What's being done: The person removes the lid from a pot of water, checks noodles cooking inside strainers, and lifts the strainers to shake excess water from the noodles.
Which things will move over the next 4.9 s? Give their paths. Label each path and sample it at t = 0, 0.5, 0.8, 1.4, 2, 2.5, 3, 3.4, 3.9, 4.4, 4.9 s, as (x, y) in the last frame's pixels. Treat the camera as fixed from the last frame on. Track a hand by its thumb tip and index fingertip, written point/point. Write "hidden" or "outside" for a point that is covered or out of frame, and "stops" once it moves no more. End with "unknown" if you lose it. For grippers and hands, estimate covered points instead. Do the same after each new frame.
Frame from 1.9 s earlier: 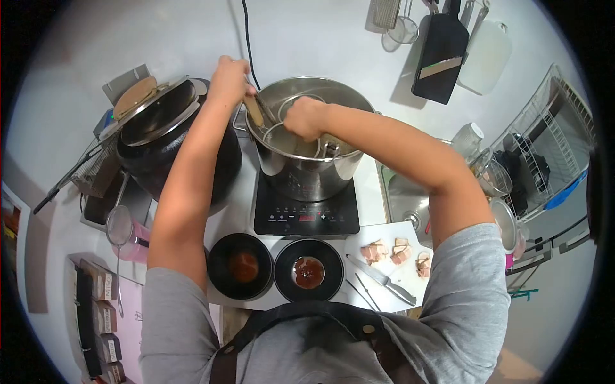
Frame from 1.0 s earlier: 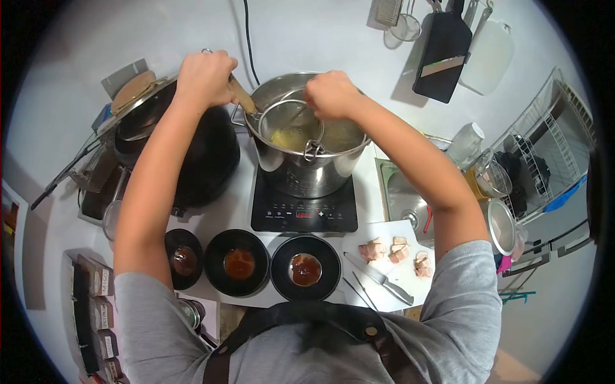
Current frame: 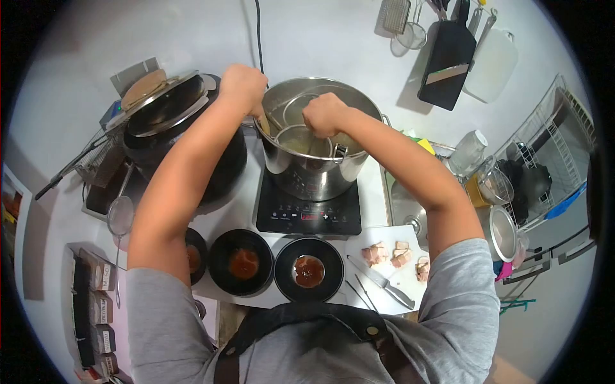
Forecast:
metal chopsticks: (310, 144) (317, 110) (320, 91) hidden hidden (123, 192) (134, 229) (149, 229) stops
noodle strainer with wooden handle: (295, 108) (304, 110) (311, 106) stops
noodle strainer with dark handle: (347, 144) (347, 144) (347, 144) (356, 133) (347, 127) stops
left hand: (253, 115)/(249, 97) (260, 95)/(253, 78) (325, 172)/(318, 129) (328, 99)/(328, 101) (304, 156)/(312, 129) (226, 319)/(227, 315) (204, 318)/(206, 314) (251, 328)/(251, 320) (319, 347)/(322, 341) (297, 365)/(307, 345) (297, 357)/(306, 350)
right hand: (322, 132)/(319, 126) (315, 99)/(316, 99) (328, 79)/(328, 70) (356, 113)/(357, 113) (380, 113)/(382, 109) (108, 196)/(104, 193) (111, 234)/(112, 228) (194, 355)/(209, 350) (325, 349)/(325, 360) (303, 377)/(286, 360) (302, 375)/(280, 348)

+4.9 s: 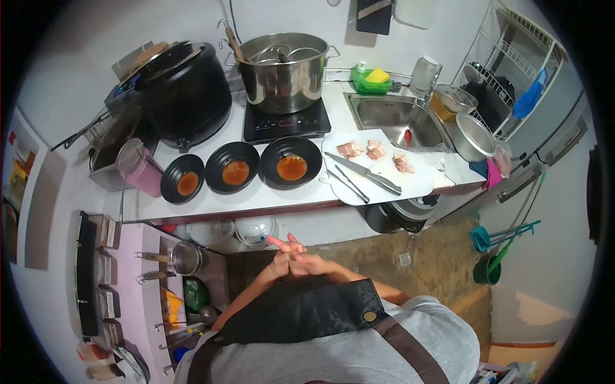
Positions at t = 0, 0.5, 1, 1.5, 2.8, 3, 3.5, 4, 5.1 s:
left hand: (294, 249)/(305, 249) (277, 242)/(271, 221) (264, 229)/(249, 203) (263, 231)/(249, 203) (258, 233)/(249, 205) (259, 233)/(250, 204) (259, 230)/(250, 206) (260, 228)/(250, 205) unknown
right hand: (298, 250)/(274, 233) (270, 256)/(270, 225) (275, 227)/(286, 199) (277, 228)/(287, 198) (274, 216)/(286, 194) (274, 217)/(285, 194) unknown

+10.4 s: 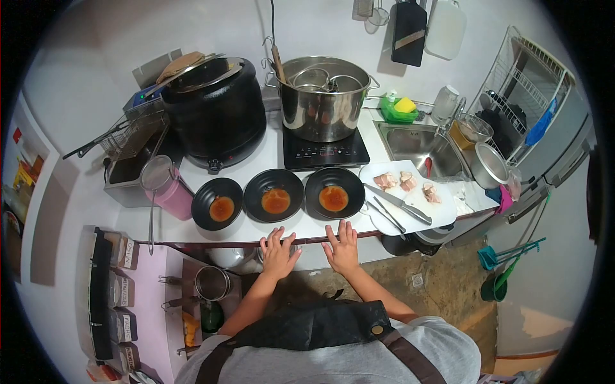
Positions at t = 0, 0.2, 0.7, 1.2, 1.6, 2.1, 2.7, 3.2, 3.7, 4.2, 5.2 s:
left hand: (300, 251)/(293, 235) (300, 252)/(293, 235) (300, 252)/(293, 234) (301, 251)/(293, 235) (300, 251)/(293, 235) (300, 251)/(293, 235) (311, 261)/(296, 231) (310, 260)/(298, 231) unknown

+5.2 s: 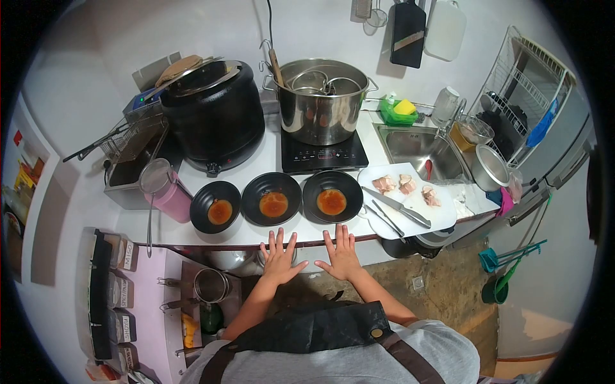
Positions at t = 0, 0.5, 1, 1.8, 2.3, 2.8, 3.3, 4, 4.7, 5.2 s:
metal chopsticks: (181, 186) (181, 186) (181, 186) (181, 186) (181, 186) (179, 187) (166, 139) (280, 104) (349, 94) (337, 78)

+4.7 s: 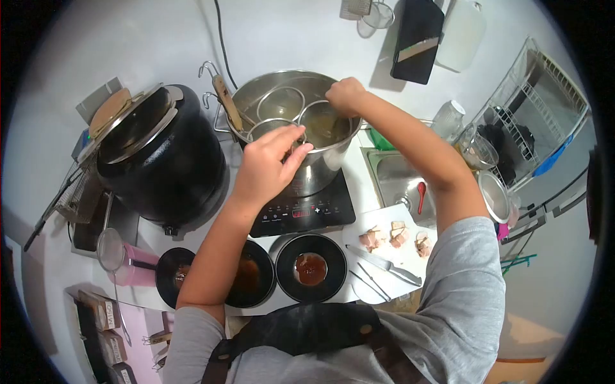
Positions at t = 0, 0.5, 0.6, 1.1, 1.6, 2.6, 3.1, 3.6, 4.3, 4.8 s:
metal chopsticks: (333, 123) (317, 104) (314, 100) (293, 78) (289, 89) (281, 109) (198, 50) (109, 275) (141, 268) (141, 268)
noodle strainer with wooden handle: (269, 130) (269, 130) (269, 130) (269, 130) (270, 136) (273, 137) (255, 146) (255, 146) (274, 134) (277, 132)
left hand: (306, 147)/(301, 131) (232, 79)/(225, 53) (226, 80)/(223, 53) (218, 83)/(222, 60) (218, 85)/(222, 66) (218, 88)/(220, 67) (207, 164)/(212, 155) (228, 260)/(227, 250) (237, 85)/(206, 93) (231, 75)/(224, 79)
right hand: (342, 103)/(341, 101) (286, 95)/(288, 95) (288, 89)/(288, 89) (309, 55)/(310, 53) (288, 121)/(288, 119) (305, 96)/(297, 94) (243, 24)/(228, 20) (93, 260)/(92, 256) (286, 157)/(299, 132) (329, 55)/(332, 73)

